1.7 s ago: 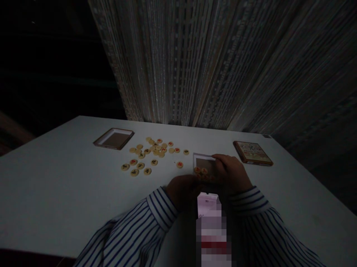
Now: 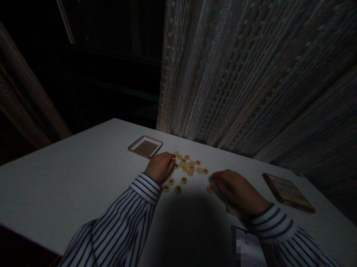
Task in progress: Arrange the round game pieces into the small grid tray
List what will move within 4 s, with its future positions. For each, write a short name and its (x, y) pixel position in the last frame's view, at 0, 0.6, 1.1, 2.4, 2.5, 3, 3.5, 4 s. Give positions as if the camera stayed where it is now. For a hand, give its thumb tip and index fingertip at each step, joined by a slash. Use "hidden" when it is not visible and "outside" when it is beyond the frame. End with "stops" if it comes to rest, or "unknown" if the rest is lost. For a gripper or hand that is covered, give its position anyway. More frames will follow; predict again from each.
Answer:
round wooden game piece with black character: hidden hidden hidden (193, 167) (193, 167) (196, 170) (194, 178) (193, 180)
left hand: (173, 161)/(175, 158) (175, 163)/(176, 160) (176, 164)/(177, 160) (179, 166)/(180, 162) (179, 166)/(180, 162) (178, 166)/(180, 162) (177, 165)/(178, 161) (166, 159)/(169, 156)
right hand: (218, 182)/(212, 180) (193, 175)/(188, 175) (192, 174)/(189, 175) (194, 170)/(189, 166) (195, 171)/(191, 167) (198, 175)/(196, 169) (196, 180)/(195, 178) (196, 182)/(194, 181)

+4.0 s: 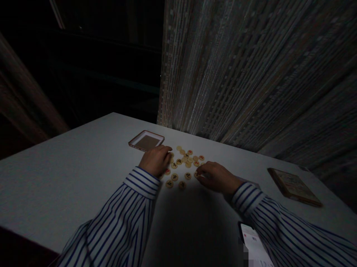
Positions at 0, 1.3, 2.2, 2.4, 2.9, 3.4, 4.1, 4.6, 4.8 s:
left hand: (168, 154)/(171, 151) (168, 159)/(169, 162) (169, 152)/(172, 147) (170, 151)/(172, 147) (169, 150)/(173, 149) (170, 153)/(174, 150) (173, 158)/(174, 155) (165, 151)/(169, 149) (159, 145)/(163, 143)
right hand: (199, 178)/(197, 176) (189, 172)/(187, 171) (190, 169)/(188, 170) (190, 169)/(188, 170) (188, 167)/(186, 168) (184, 165)/(182, 164) (176, 162)/(172, 154) (170, 161)/(169, 157) (168, 163)/(169, 160)

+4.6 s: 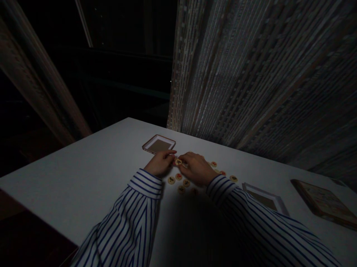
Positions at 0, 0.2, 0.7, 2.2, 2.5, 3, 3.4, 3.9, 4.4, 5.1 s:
round wooden game piece with black character: (178, 162) (177, 164) (172, 167) stops
left hand: (174, 155)/(178, 153) (169, 149)/(172, 147) (165, 149)/(170, 146) (167, 151)/(172, 147) (169, 152)/(173, 148) (176, 157)/(178, 149) (177, 155)/(179, 149) (178, 152)/(179, 151) (180, 151)/(180, 151) (174, 150)/(176, 152)
right hand: (179, 166)/(178, 161) (177, 167)/(178, 164) (172, 167)/(174, 168) (182, 158)/(180, 159) (181, 154)/(178, 154) (180, 150)/(178, 152) (180, 150)/(179, 153) (178, 148)/(179, 153) (179, 147)/(180, 152) (178, 153)/(174, 148)

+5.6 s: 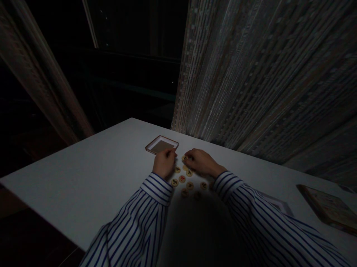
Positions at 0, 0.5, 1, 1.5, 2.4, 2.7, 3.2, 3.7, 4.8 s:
round wooden game piece with red character: hidden hidden hidden (186, 167) (187, 158) stops
left hand: (174, 151)/(177, 152) (174, 151)/(176, 151) (174, 152)/(177, 151) (174, 152)/(177, 151) (180, 154)/(182, 152) (189, 160)/(187, 154) (190, 159)/(188, 156) (189, 158)/(187, 156) (188, 154)/(189, 155)
right hand: (185, 161)/(185, 158) (182, 161)/(183, 162) (184, 162)/(186, 161) (185, 168)/(185, 165) (190, 156)/(187, 159) (190, 155)/(187, 159) (188, 152)/(190, 160) (189, 153)/(188, 159) (190, 156)/(187, 157)

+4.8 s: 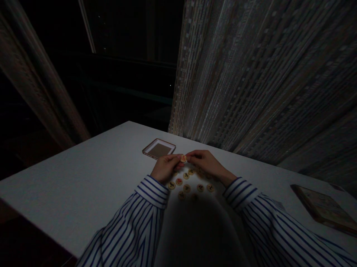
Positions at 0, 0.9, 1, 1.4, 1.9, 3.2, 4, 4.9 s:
round wooden game piece with red character: (184, 159) (190, 161) (192, 163) (200, 168) (214, 178) (256, 201) (273, 208) (285, 212)
left hand: (184, 156)/(185, 157) (193, 159)/(191, 159) (195, 161)/(192, 160) (200, 168)/(197, 166) (213, 176)/(208, 175) (257, 198)/(254, 199) (268, 203)/(268, 206) (265, 211)/(265, 218)
right hand: (186, 158)/(183, 159) (194, 161)/(190, 162) (197, 162)/(191, 163) (207, 170)/(199, 170) (225, 181)/(215, 178) (265, 209)/(251, 194) (277, 215)/(266, 203) (287, 218)/(279, 208)

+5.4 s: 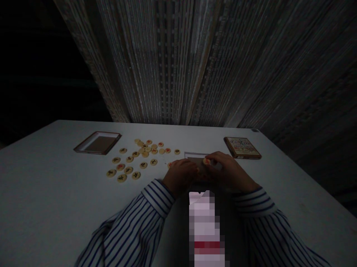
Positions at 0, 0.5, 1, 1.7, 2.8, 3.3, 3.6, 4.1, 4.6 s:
round wooden game piece with red character: (206, 161) (206, 164) (204, 167) (201, 169) stops
left hand: (196, 172)/(200, 174) (196, 175)/(200, 173) (197, 174)/(199, 173) (196, 173)/(199, 173) (196, 173)/(199, 173) (196, 173)/(198, 173) (196, 173)/(198, 173) (196, 173)/(198, 174) (192, 166)/(193, 170)
right hand: (206, 164)/(204, 160) (206, 165)/(202, 163) (205, 170)/(202, 167) (203, 169)/(205, 173) (207, 172)/(204, 174) (208, 173)/(206, 176) (208, 173)/(206, 176) (208, 172)/(204, 174) (211, 164)/(207, 164)

